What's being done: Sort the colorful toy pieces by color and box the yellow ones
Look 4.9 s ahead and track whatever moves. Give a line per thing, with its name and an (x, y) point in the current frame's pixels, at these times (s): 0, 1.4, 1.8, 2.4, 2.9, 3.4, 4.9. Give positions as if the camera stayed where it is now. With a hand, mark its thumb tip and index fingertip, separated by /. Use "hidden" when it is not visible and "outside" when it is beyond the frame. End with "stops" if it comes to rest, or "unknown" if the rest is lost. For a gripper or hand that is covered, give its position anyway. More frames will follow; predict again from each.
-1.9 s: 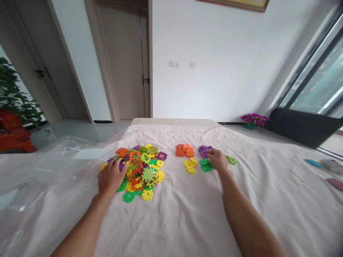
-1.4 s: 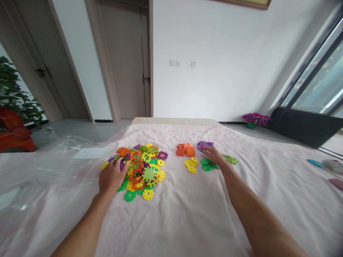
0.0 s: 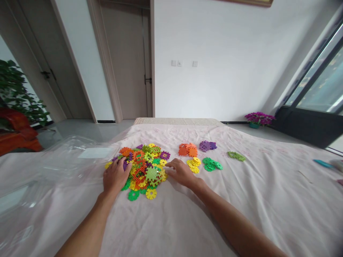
right hand: (167, 172)/(165, 167) (204, 155)/(201, 153) (204, 159)/(205, 158) (190, 154)/(188, 158) (184, 159)/(182, 158) (167, 177)/(169, 175) (155, 187)/(156, 175)

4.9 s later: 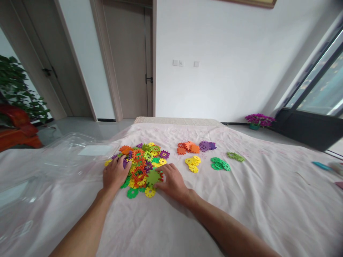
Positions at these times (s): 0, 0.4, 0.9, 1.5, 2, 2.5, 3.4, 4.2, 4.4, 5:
lime green gear piece: (154, 177) (175, 155) (223, 152) (230, 153) (230, 153) (230, 153) hidden hidden hidden hidden
lime green square frame piece: (155, 180) (155, 180) (155, 180) (155, 180) (155, 180) (158, 180) (233, 154) stops
orange square piece: hidden (157, 180) (157, 180) (157, 180) (157, 180) (157, 180) (157, 180) (157, 180) (158, 180) (177, 153)
right hand: (154, 185)/(155, 173) (179, 155)/(179, 154) (227, 152)/(227, 152) (230, 158)/(232, 152) (174, 171)/(172, 165) (158, 189)/(156, 175) (230, 157)/(236, 156) (163, 180)/(163, 170) (158, 192)/(158, 179) (182, 155)/(181, 160)

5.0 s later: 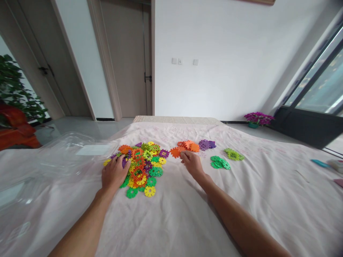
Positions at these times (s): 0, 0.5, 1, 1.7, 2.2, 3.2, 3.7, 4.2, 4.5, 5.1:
orange square piece: (176, 152) (184, 147) (184, 147) hidden hidden hidden hidden hidden hidden hidden
green snowflake disc: (158, 172) (158, 172) (158, 172) (160, 171) (166, 167) (201, 152) (215, 159) (214, 159) hidden hidden
right hand: (182, 154)/(180, 159) (189, 150)/(189, 146) (168, 169)/(163, 163) (164, 170)/(164, 170) (171, 166)/(170, 168) (205, 150)/(201, 148) (219, 158)/(217, 155) (180, 157)/(179, 157) (164, 169)/(160, 156) (166, 164)/(168, 162)

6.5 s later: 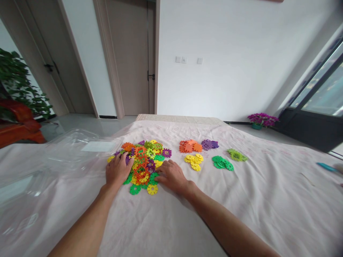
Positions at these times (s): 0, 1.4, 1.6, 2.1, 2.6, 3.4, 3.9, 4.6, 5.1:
green snowflake disc: (155, 177) (169, 160) (189, 151) (214, 159) (217, 160) hidden hidden hidden hidden
purple square piece: (167, 153) (167, 153) (167, 153) (167, 153) (167, 153) (182, 142) (207, 144) (210, 143) (211, 143)
right hand: (155, 180)/(157, 174) (169, 161)/(169, 160) (190, 151)/(190, 152) (217, 160)/(214, 155) (189, 153)/(185, 149) (185, 146)/(184, 147) (210, 144)/(211, 142) (210, 144)/(215, 144) (177, 155)/(175, 153)

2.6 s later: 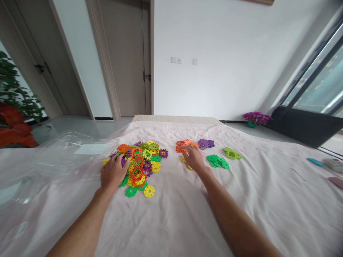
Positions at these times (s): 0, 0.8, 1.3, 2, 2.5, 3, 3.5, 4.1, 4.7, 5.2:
purple square piece: (163, 153) (178, 142) (204, 143) (206, 142) (206, 143) (206, 143) hidden hidden hidden hidden
yellow snowflake disc: (156, 166) (156, 166) (156, 166) (156, 166) (156, 166) (155, 166) (165, 157) (188, 153) (189, 157) hidden
right hand: (185, 153)/(182, 149) (181, 146)/(180, 146) (206, 143)/(207, 141) (206, 143)/(211, 143) (174, 155)/(171, 153) (156, 167)/(157, 167) (164, 158)/(166, 160) (192, 151)/(193, 157) (191, 152)/(195, 157) (158, 180)/(158, 172)

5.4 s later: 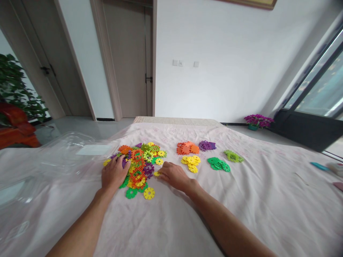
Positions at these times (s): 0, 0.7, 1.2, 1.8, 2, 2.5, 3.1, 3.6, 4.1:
yellow snowflake disc: (158, 173) (186, 154) (191, 161) hidden hidden hidden hidden hidden hidden
purple gear piece: (148, 169) (148, 169) (148, 169) (148, 169) (149, 171) (155, 169) (205, 145) stops
right hand: (158, 176)/(160, 177) (190, 152)/(186, 150) (197, 157)/(193, 155) (168, 168)/(163, 164) (153, 178)/(149, 169) (161, 168)/(160, 169) (209, 145)/(208, 143) (208, 147)/(208, 144) (164, 170)/(158, 168)

